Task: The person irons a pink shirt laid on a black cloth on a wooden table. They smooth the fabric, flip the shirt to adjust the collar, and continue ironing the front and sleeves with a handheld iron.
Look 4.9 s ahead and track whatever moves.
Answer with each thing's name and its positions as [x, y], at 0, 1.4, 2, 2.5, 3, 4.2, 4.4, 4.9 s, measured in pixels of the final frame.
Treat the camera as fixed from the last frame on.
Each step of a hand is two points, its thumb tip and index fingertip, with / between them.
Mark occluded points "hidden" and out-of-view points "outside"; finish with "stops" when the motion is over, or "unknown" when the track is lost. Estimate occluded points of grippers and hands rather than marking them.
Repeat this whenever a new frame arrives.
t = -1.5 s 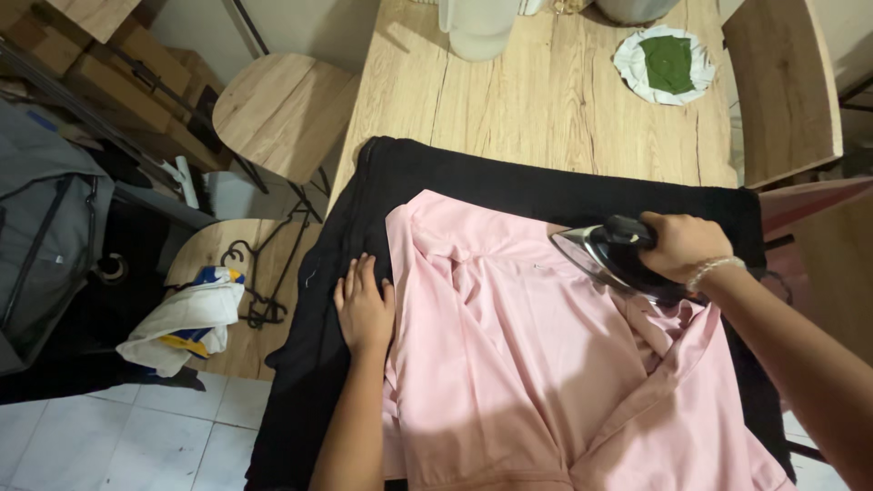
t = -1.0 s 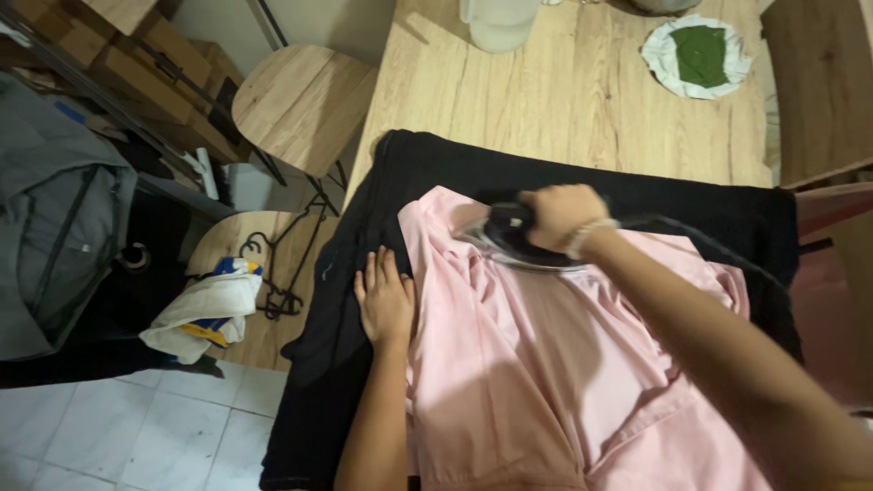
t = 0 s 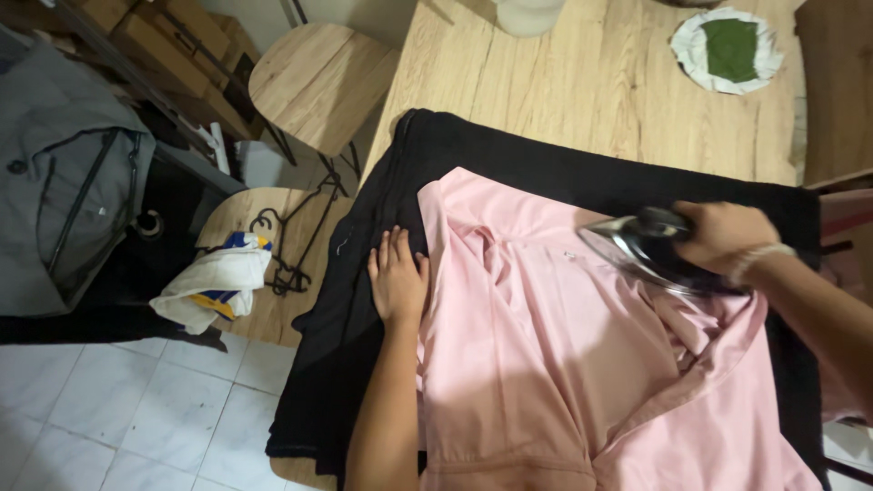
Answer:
black and silver iron: [655, 254] [577, 233] [652, 252] [506, 208] [663, 253] [554, 223] [639, 241] [680, 261]
right hand: [679, 242]/[677, 215] [598, 226]/[595, 200] [675, 244]/[670, 217] [516, 198]/[514, 186] [693, 247]/[688, 212] [568, 210]/[566, 187] [656, 230]/[657, 205] [706, 256]/[703, 221]

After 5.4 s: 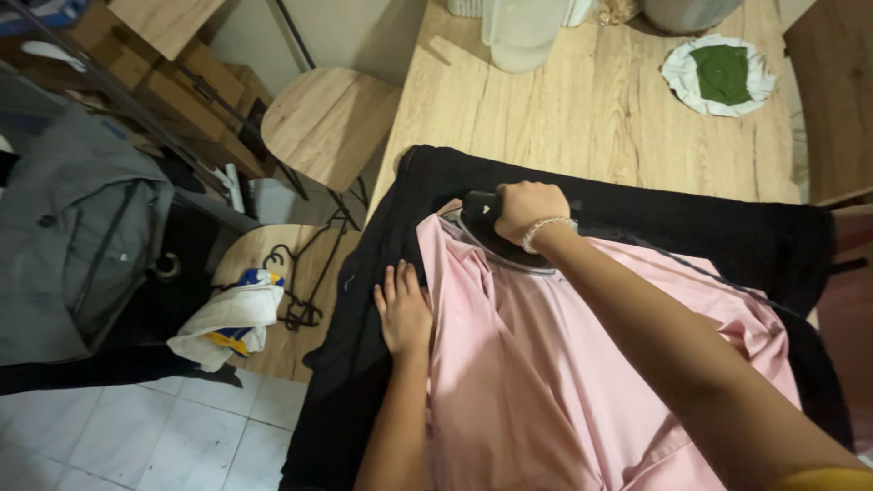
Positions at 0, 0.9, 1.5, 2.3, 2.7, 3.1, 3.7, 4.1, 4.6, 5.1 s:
black and silver iron: [496, 232] [697, 294] [535, 241] [528, 238] [609, 267] [724, 303] [515, 222] [579, 249] [720, 298] [539, 244]
right hand: [508, 218]/[502, 202] [727, 291]/[723, 254] [552, 234]/[551, 211] [540, 229]/[540, 206] [628, 261]/[632, 243] [752, 293]/[755, 267] [527, 209]/[526, 197] [597, 236]/[597, 225] [745, 287]/[745, 266] [551, 232]/[548, 219]

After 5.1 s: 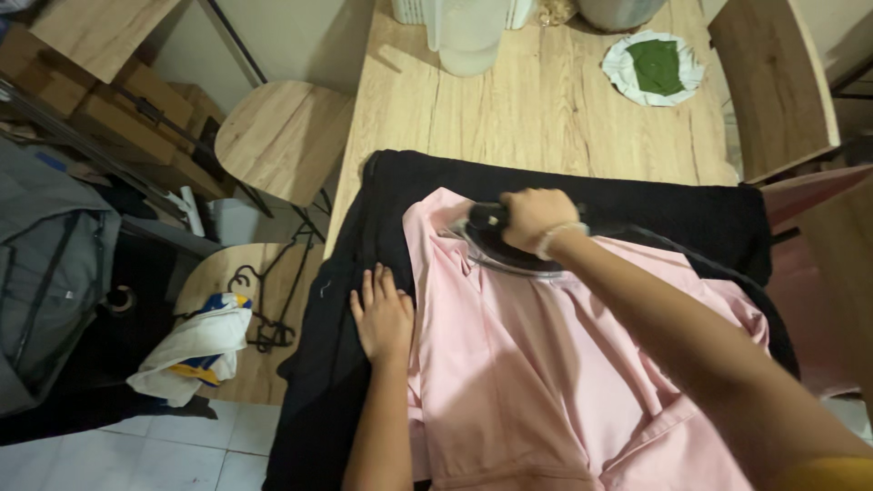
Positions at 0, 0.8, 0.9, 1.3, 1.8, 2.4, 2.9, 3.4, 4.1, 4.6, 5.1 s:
black and silver iron: [502, 241] [663, 288] [681, 297] [575, 260] [466, 221] [486, 231] [576, 250] [654, 281] [761, 144] [723, 130] [731, 128]
left hand: [400, 291]/[385, 269] [394, 289]/[382, 267] [395, 290]/[381, 267] [397, 290]/[382, 268] [400, 291]/[384, 268] [400, 292]/[385, 270] [397, 291]/[385, 270] [484, 306]/[466, 270] [579, 305]/[575, 264] stops
right hand: [512, 228]/[509, 216] [687, 281]/[685, 256] [708, 290]/[706, 266] [591, 248]/[590, 230] [479, 207]/[482, 200] [499, 214]/[500, 205] [592, 235]/[591, 224] [667, 273]/[662, 239] [768, 173]/[786, 132] [725, 158]/[749, 136] [727, 168]/[746, 149]

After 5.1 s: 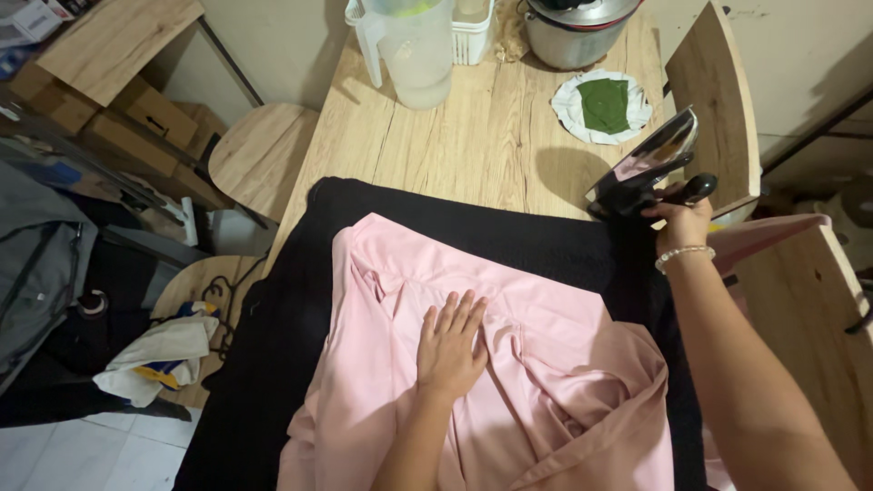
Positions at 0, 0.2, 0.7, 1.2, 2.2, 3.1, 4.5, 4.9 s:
pink shirt: [491, 371] [491, 371] [481, 396] [494, 433] outside outside outside [442, 482]
left hand: [481, 344]/[481, 298] [480, 342]/[478, 300] [339, 425]/[294, 413] [268, 423]/[273, 419] [255, 405]/[273, 389] [101, 374]/[135, 355] [219, 425]/[232, 410] [230, 435]/[237, 421]
right hand: [654, 209]/[671, 191] [649, 208]/[670, 192] [550, 271]/[564, 255] [620, 285]/[634, 259] outside/[373, 472] outside outside/[315, 467] [320, 481]/[335, 478]

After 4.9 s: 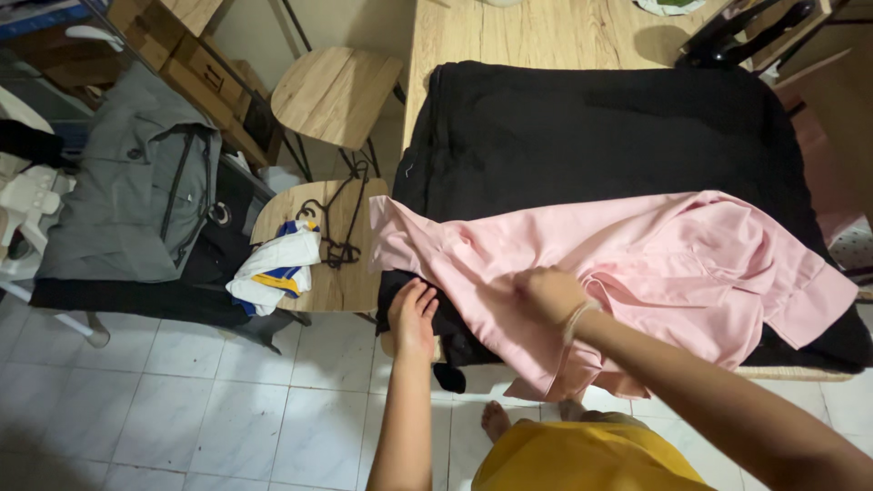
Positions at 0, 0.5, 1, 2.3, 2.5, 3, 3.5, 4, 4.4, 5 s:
pink shirt: [614, 286] [606, 255] [715, 285] [705, 306] [682, 306] [684, 300] [662, 333] [628, 339] [742, 428] outside
left hand: [417, 288]/[417, 280] [529, 316]/[514, 289] [601, 357]/[591, 342] [512, 292]/[510, 280] [489, 301]/[477, 305] [544, 288]/[543, 282] [468, 254]/[476, 244] [510, 230]/[512, 222] [626, 326]/[634, 321] [719, 398]/[731, 395]
right hand: [518, 296]/[525, 297] [664, 113]/[664, 102] outside outside [835, 245]/[836, 227] [751, 233]/[755, 233] [830, 309]/[795, 291] [746, 326]/[740, 337] outside outside

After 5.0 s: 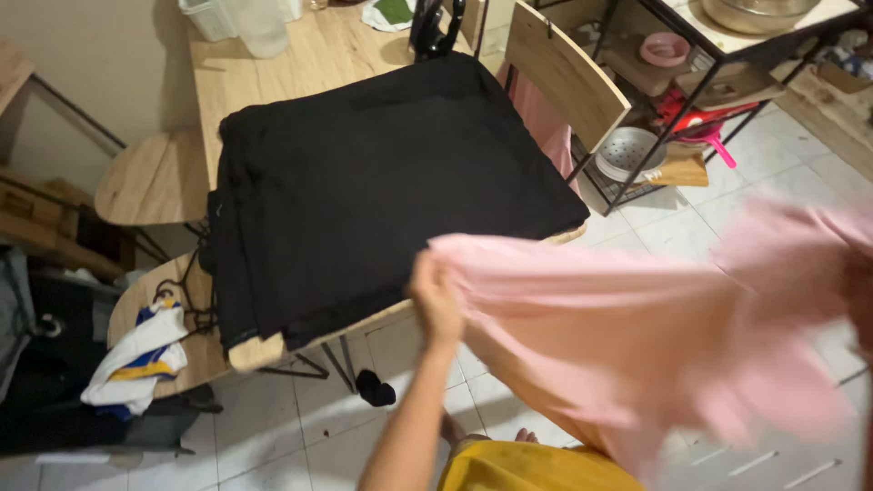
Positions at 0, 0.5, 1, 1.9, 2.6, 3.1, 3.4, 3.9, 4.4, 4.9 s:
pink shirt: [655, 327] [492, 234] [424, 159] [392, 181] [388, 179] [376, 192] [365, 194] [377, 191] [390, 194] [388, 190]
left hand: [447, 270]/[452, 264] [221, 251]/[235, 249] [207, 153]/[201, 153] [273, 199]/[243, 189] [330, 280]/[308, 244] [269, 294]/[247, 270] [194, 218]/[193, 207] [287, 236]/[288, 229] [314, 209]/[304, 203] [313, 205]/[306, 214]
right hand: [799, 276]/[796, 258] [663, 76]/[673, 49] outside [450, 111]/[452, 89] [395, 260]/[393, 237] [359, 253]/[347, 250] [382, 271]/[370, 270] [373, 266]/[375, 273] [339, 225]/[344, 225] [337, 227]/[343, 231]

